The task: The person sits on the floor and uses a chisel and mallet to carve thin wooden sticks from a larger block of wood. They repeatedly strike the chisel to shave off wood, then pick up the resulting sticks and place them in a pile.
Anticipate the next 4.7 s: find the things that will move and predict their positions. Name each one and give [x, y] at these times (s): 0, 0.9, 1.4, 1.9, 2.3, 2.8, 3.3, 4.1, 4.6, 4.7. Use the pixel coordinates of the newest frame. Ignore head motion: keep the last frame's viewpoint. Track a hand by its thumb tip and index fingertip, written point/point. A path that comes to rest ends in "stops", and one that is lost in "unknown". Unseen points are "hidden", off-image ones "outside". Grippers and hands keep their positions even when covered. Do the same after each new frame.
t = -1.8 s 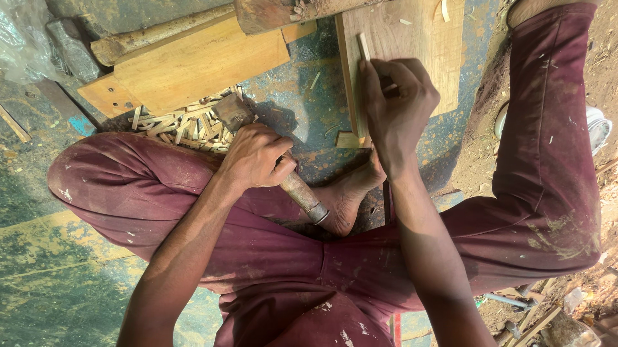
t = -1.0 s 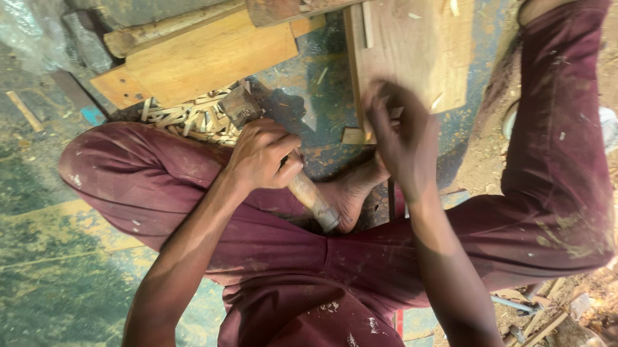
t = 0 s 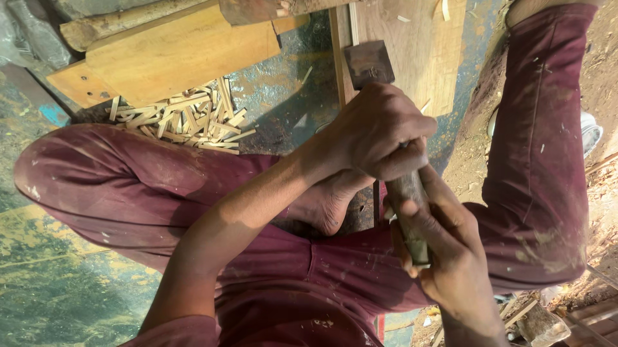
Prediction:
wide chisel with wooden handle: [392, 152] [384, 132] [385, 126] [382, 156] [381, 152] [375, 134] [372, 108] [292, 181] [294, 172] [294, 172]
thin pale wooden stick: [353, 24] [353, 24] [353, 24] [353, 24] [353, 24] [353, 24] [350, 32] [345, 43] [342, 173] [345, 189]
left hand: [426, 151]/[398, 149] [411, 130]/[382, 127] [418, 131]/[383, 125] [409, 148]/[382, 143] [408, 145]/[379, 142] [402, 127]/[378, 121] [402, 109]/[375, 108] [309, 182]/[299, 176] [312, 173]/[304, 165] [313, 173]/[306, 164]
right hand: [412, 206]/[402, 158] [393, 179]/[398, 131] [403, 174]/[402, 127] [400, 199]/[399, 152] [397, 198]/[400, 146] [379, 183]/[388, 132] [381, 165]/[388, 117] [348, 50]/[356, 39] [348, 172]/[342, 157] [347, 189]/[346, 169]

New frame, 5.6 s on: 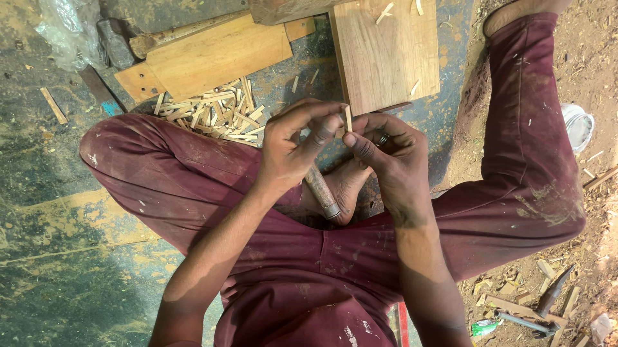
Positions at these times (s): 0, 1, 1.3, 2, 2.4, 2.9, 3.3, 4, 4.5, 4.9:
wide chisel with wooden handle: [307, 167] [304, 156] [302, 158] [303, 161] [303, 163] [304, 162] [304, 162] [342, 155] [380, 115] [377, 96]
thin pale wooden stick: [348, 120] [347, 30] stops
left hand: [335, 125]/[339, 110] [300, 136]/[304, 127] [295, 136]/[297, 129] [300, 135]/[302, 129] [305, 142]/[306, 137] [306, 141]/[306, 141] [307, 144]/[306, 143] [366, 135]/[343, 151] [416, 99]/[373, 115] [408, 79]/[372, 96]
right hand: [348, 140]/[351, 128] [353, 47]/[357, 43] [347, 45]/[353, 48] [347, 45]/[352, 46] [348, 46]/[351, 42] [345, 43]/[351, 44] [345, 45]/[352, 43] [354, 198]/[363, 165] [399, 150]/[402, 127] [391, 134]/[399, 111]

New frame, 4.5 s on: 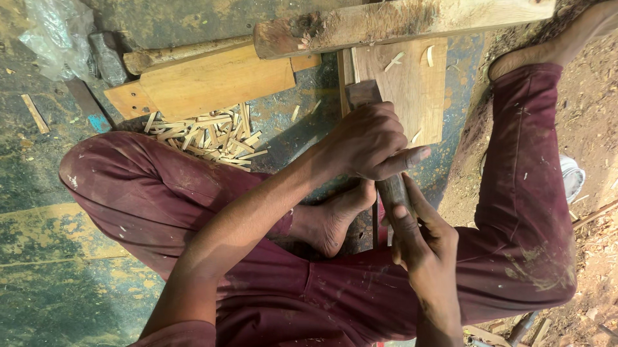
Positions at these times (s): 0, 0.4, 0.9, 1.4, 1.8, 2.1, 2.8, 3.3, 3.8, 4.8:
wide chisel with wooden handle: [383, 164] [382, 141] [381, 144] [382, 161] [378, 144] [372, 129] [379, 164] [376, 136] [328, 185] [300, 211]
thin pale wooden stick: [355, 65] [355, 65] [355, 65] [355, 65] [355, 65] [355, 65] [355, 65] [355, 65] [355, 65] [353, 148]
left hand: [423, 157]/[376, 160] [417, 134]/[376, 140] [424, 140]/[376, 143] [423, 155]/[378, 158] [420, 143]/[374, 145] [413, 122]/[368, 121] [416, 157]/[371, 158] [415, 132]/[368, 133] [352, 168]/[324, 174] [319, 199]/[298, 203]
right hand: [400, 208]/[406, 178] [392, 190]/[403, 160] [391, 194]/[406, 161] [394, 207]/[407, 176] [389, 191]/[403, 161] [377, 172]/[396, 139] [386, 209]/[402, 181] [382, 184]/[397, 157] [372, 198]/[372, 197] [356, 180]/[351, 159]

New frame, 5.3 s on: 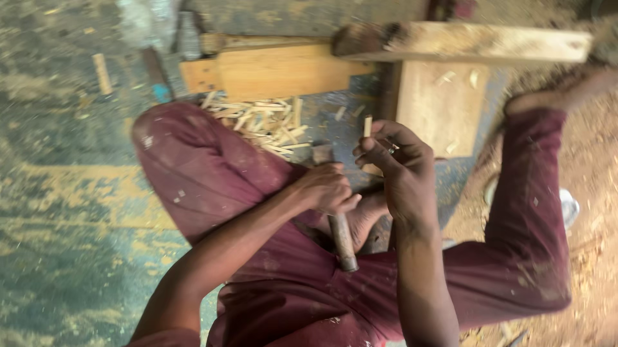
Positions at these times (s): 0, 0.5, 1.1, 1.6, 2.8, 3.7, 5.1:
wide chisel with wooden handle: [335, 207] [333, 210] [341, 209] [340, 215] [345, 210] [342, 208] [348, 209]
thin pale wooden stick: [367, 131] [234, 92] [116, 72] stops
thin pale wooden stick: hidden hidden hidden hidden [331, 139] [276, 128] [292, 134]
left hand: [356, 200]/[325, 206] [356, 191]/[343, 193] [362, 199]/[339, 205] [365, 200]/[351, 203] [363, 200]/[337, 202] [367, 197]/[359, 193] [371, 198]/[373, 189]
right hand: [367, 144]/[367, 129] [226, 99]/[226, 89] [227, 70]/[214, 53] [299, 130]/[306, 125] [343, 153]/[346, 143] [282, 123]/[278, 120] [309, 147]/[298, 134]

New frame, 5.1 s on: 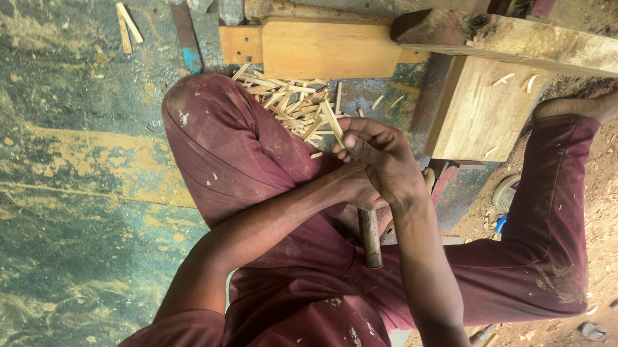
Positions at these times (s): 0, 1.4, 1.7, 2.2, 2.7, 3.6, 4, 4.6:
thin pale wooden stick: hidden hidden hidden [324, 121] [353, 108] hidden hidden hidden
left hand: [391, 194]/[394, 184] [386, 191]/[386, 184] [384, 189]/[389, 180] [390, 186]/[404, 173] [381, 188]/[380, 181] [391, 191]/[382, 189] [391, 190]/[376, 189] [380, 192]/[353, 193]
right hand: [351, 140]/[339, 124] [317, 106]/[311, 94] [288, 91]/[276, 92] [337, 129]/[337, 122] [364, 118]/[365, 107] [304, 112]/[301, 110] [296, 106]/[299, 99] [389, 135]/[391, 129]

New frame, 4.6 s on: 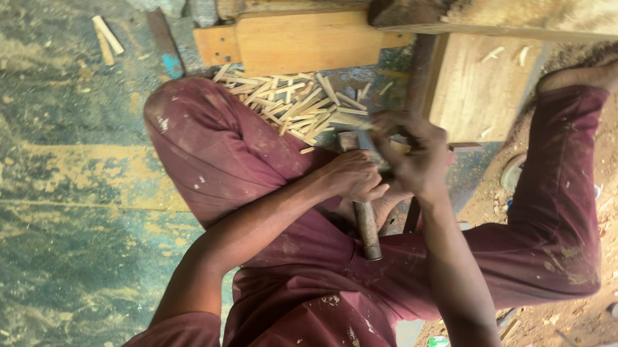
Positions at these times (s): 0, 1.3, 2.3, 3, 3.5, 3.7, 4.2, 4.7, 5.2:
wide chisel with wooden handle: [361, 196] [352, 197] [351, 195] [442, 182] [452, 161] [450, 154] [451, 131] [451, 143] [464, 119]
thin pale wooden stick: [351, 120] [446, 120] [445, 53] [436, 54] [436, 54] [436, 54] [436, 54] [436, 54] hidden
left hand: [380, 188]/[353, 191] [375, 189]/[340, 188] [374, 186]/[340, 187] [479, 183]/[442, 178] [489, 155]/[443, 150] [489, 150]/[440, 144] [484, 123]/[442, 124] [489, 136]/[439, 134] [499, 100]/[476, 96]
right hand: [376, 132]/[377, 125] [459, 109]/[453, 101] [445, 65]/[457, 59] [449, 235]/[453, 194] [467, 197]/[462, 169] [461, 192]/[455, 168] [463, 164]/[454, 138] [469, 168]/[458, 142] [464, 150]/[454, 127]

